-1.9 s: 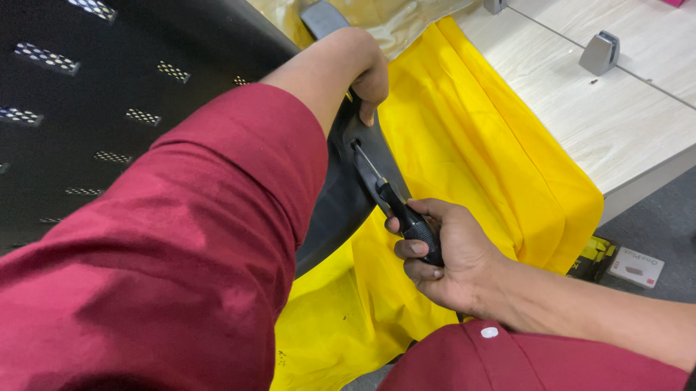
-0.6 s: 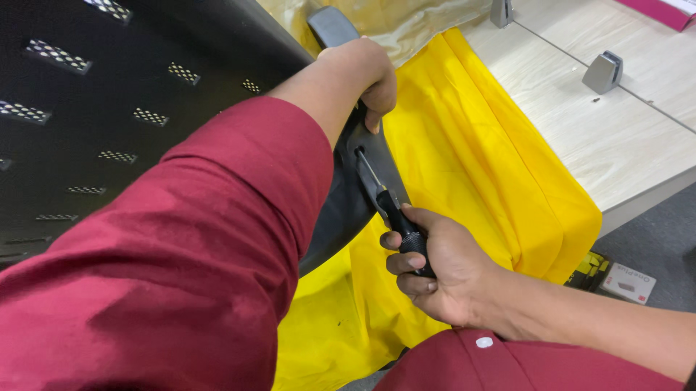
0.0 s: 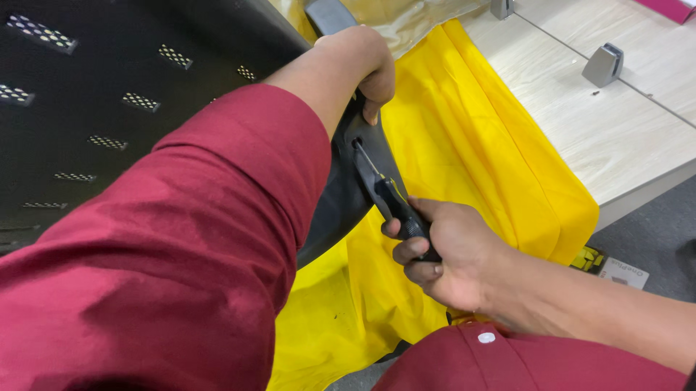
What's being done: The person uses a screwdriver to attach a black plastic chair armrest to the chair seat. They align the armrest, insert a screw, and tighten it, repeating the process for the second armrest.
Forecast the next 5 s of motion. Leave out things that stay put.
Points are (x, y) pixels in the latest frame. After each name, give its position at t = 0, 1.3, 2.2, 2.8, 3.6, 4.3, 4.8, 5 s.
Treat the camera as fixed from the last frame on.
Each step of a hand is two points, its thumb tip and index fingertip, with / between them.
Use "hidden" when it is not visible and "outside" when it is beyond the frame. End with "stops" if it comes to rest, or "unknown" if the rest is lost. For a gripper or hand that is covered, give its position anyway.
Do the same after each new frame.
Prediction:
left hand: (366, 124)/(363, 96) (365, 125)/(362, 95) (365, 123)/(363, 90) (361, 124)/(358, 94) (363, 123)/(362, 92) (364, 105)/(362, 89) (375, 157)/(391, 158) (372, 164)/(381, 167)
right hand: (408, 207)/(395, 217) (399, 223)/(399, 219) (407, 209)/(395, 226) (397, 213)/(393, 216) (413, 208)/(404, 214) (418, 197)/(407, 199) (411, 201)/(395, 204) (407, 224)/(397, 219)

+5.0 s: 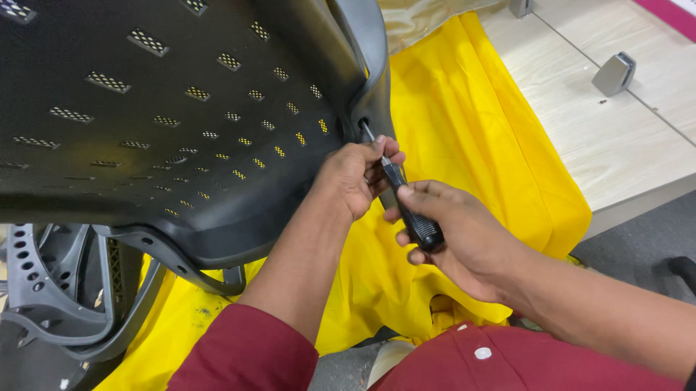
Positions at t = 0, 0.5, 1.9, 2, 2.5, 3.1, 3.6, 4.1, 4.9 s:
black-handled screwdriver: (398, 182) (385, 188) (379, 193) (379, 195) (377, 190) (376, 188) (379, 194) (384, 193) (387, 191)
left hand: (380, 141)/(388, 145) (357, 164)/(371, 177) (373, 168)/(381, 173) (369, 168)/(381, 170) (373, 171)/(383, 174) (370, 166)/(387, 166) (377, 172)/(389, 178) (376, 175)/(389, 177) (382, 178)/(392, 174)
right hand: (408, 200)/(397, 195) (405, 198)/(388, 211) (375, 223)/(388, 238) (377, 213)/(384, 233) (372, 225)/(390, 229) (389, 189)/(376, 218) (382, 211)/(386, 234) (385, 211)/(399, 239) (401, 203)/(413, 233)

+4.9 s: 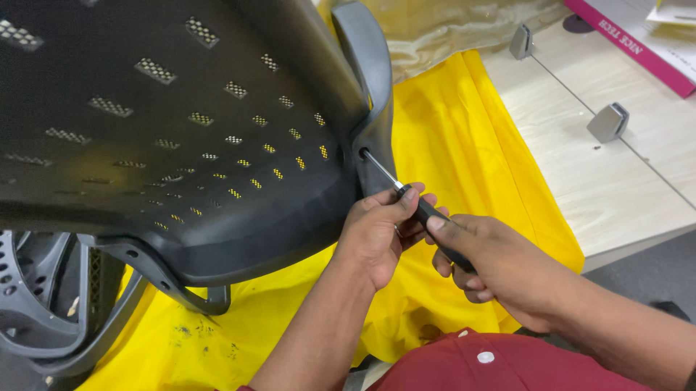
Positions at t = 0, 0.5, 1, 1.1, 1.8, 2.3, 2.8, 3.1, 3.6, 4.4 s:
black-handled screwdriver: (418, 206) (420, 202) (411, 200) (410, 201) (398, 208) (410, 198) (408, 196) (407, 196) (410, 196) (401, 196)
left hand: (413, 192)/(422, 190) (422, 189)/(427, 198) (410, 186)/(413, 190) (410, 186)/(410, 191) (400, 188)/(405, 195) (356, 199)/(369, 206) (355, 189)/(371, 187) (351, 191)/(368, 188) (392, 184)/(412, 188) (398, 169)/(408, 174)
right hand: (435, 220)/(442, 255) (440, 206)/(430, 249) (412, 225)/(430, 255) (407, 233)/(427, 257) (386, 241)/(402, 254) (405, 215)/(410, 233) (413, 203)/(403, 222) (417, 201)/(407, 218) (421, 187)/(404, 217) (391, 227)/(399, 237)

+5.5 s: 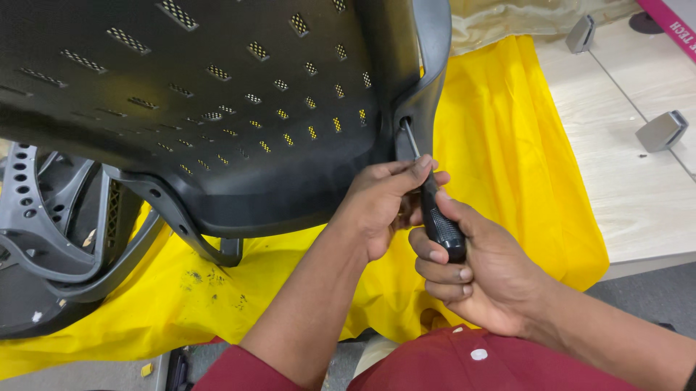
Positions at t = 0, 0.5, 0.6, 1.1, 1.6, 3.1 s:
left hand: (425, 161)/(436, 171) (425, 182)/(438, 178) (425, 181)/(434, 181) (419, 184)/(432, 177) (435, 183)/(437, 184) (435, 186)/(450, 181)
right hand: (444, 197)/(422, 221) (427, 217)/(430, 242) (432, 212)/(428, 240) (410, 242)/(426, 249) (423, 229)/(419, 232) (430, 218)/(437, 241)

